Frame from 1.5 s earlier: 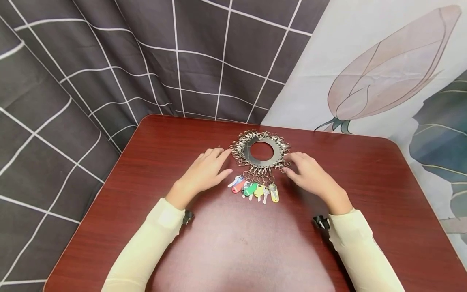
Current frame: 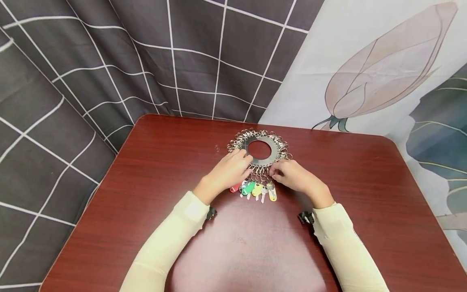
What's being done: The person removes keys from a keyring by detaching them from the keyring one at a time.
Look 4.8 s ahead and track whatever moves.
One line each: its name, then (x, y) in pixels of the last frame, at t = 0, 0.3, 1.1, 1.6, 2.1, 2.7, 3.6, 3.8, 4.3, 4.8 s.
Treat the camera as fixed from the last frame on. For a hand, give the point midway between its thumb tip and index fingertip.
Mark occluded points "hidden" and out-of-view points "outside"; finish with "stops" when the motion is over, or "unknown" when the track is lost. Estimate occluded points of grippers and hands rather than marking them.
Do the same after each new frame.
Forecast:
key with yellow tag: (272, 191) (272, 191) (273, 192) (269, 188) (270, 185) (272, 183) (274, 183) (279, 181) (280, 178) (279, 175)
left hand: (252, 167) (258, 166) (266, 174) (268, 176) (267, 176) (269, 172) (275, 167) (275, 167) (271, 167) (275, 168)
right hand: (275, 177) (273, 179) (276, 179) (277, 176) (275, 174) (276, 172) (274, 173) (275, 172) (278, 169) (277, 165)

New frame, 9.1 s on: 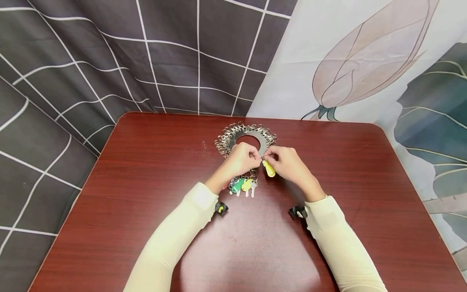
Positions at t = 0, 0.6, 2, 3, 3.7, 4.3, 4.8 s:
key with yellow tag: (269, 168) (270, 169) (270, 169) (269, 169) (273, 163) (276, 158) (281, 153)
left hand: (262, 162) (264, 163) (263, 163) (264, 163) (265, 171) stops
right hand: (268, 158) (267, 159) (267, 159) (266, 159) (272, 152) (279, 148) (287, 143)

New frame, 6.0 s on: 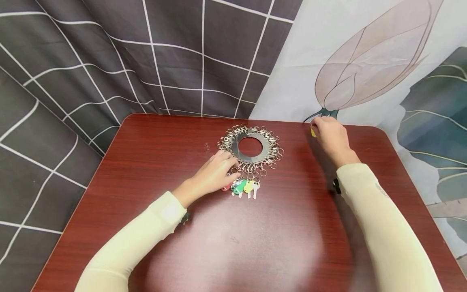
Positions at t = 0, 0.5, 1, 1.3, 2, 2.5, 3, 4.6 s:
left hand: (241, 171) (228, 173) (224, 177) (226, 175) (233, 168) (241, 164) (249, 171) (257, 177)
right hand: (317, 125) (314, 124) (311, 131) (311, 133) (307, 135) (285, 144) (267, 160) (266, 177)

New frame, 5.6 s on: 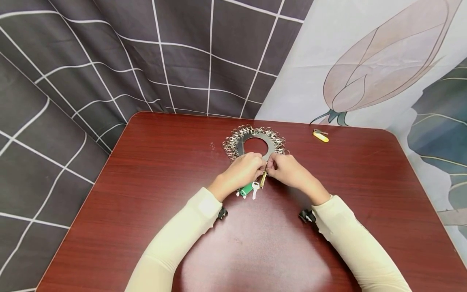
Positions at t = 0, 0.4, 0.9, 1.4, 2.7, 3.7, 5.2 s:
silver key with yellow tag: (263, 179) (263, 175) (262, 172) (262, 169) stops

